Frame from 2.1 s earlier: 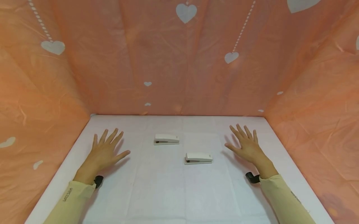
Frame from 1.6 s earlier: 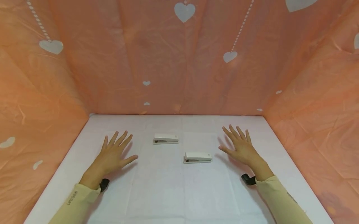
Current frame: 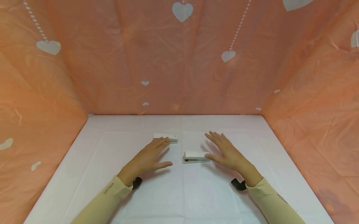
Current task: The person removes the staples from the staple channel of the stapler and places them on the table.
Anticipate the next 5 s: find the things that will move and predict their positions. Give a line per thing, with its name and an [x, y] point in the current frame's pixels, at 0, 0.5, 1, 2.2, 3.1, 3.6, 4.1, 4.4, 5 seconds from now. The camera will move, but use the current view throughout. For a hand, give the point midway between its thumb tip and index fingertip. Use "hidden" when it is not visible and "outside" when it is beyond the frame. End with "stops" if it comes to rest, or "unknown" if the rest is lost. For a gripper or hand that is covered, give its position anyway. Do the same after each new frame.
left hand: [169, 153] [176, 154] [179, 158] [182, 161] stops
right hand: [204, 145] [200, 151] [197, 155] [189, 157] [189, 156] [192, 153] [201, 149] [204, 149] [211, 148]

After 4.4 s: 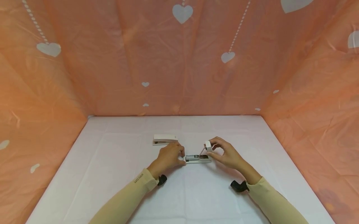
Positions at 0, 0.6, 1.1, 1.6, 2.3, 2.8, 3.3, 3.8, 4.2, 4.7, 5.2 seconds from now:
right hand: [204, 150] [212, 149] [222, 150] [224, 154] [211, 152] [202, 157] [199, 159] [195, 160] stops

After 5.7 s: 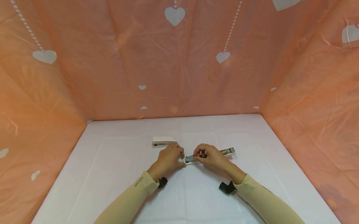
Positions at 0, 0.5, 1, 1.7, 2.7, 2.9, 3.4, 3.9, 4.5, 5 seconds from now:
strip of silver staples: [190, 157] [190, 157] [191, 157] [194, 156] [197, 164] [197, 165] [197, 168] stops
left hand: [182, 163] [182, 164] [182, 163] [182, 163] [182, 164] [182, 163] [182, 163] [182, 163] [181, 162] [165, 160]
right hand: [192, 158] [191, 158] [192, 157] [194, 157] [199, 164] [199, 165] [198, 168] [200, 170] [200, 169] [195, 160]

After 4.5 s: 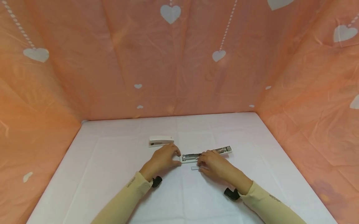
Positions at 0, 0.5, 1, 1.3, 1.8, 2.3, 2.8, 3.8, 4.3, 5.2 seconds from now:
left hand: [178, 161] [162, 159] [145, 148] [145, 143] stops
right hand: [197, 168] [192, 159] [183, 150] [177, 144] [167, 141] [158, 141] [155, 139] stops

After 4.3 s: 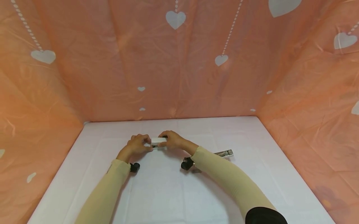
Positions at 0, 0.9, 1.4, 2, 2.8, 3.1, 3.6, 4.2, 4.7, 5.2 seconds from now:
right hand: [156, 142] [156, 140] [160, 137] [167, 135] [176, 135] [181, 136] [185, 137] [185, 139] [175, 137] [165, 142]

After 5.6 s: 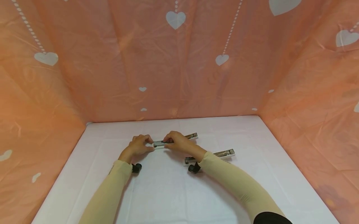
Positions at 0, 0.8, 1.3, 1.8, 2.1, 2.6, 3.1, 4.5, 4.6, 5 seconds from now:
strip of silver staples: [158, 142] [158, 142] [157, 142] [157, 142] [157, 141] [157, 142] [158, 141] [162, 150] stops

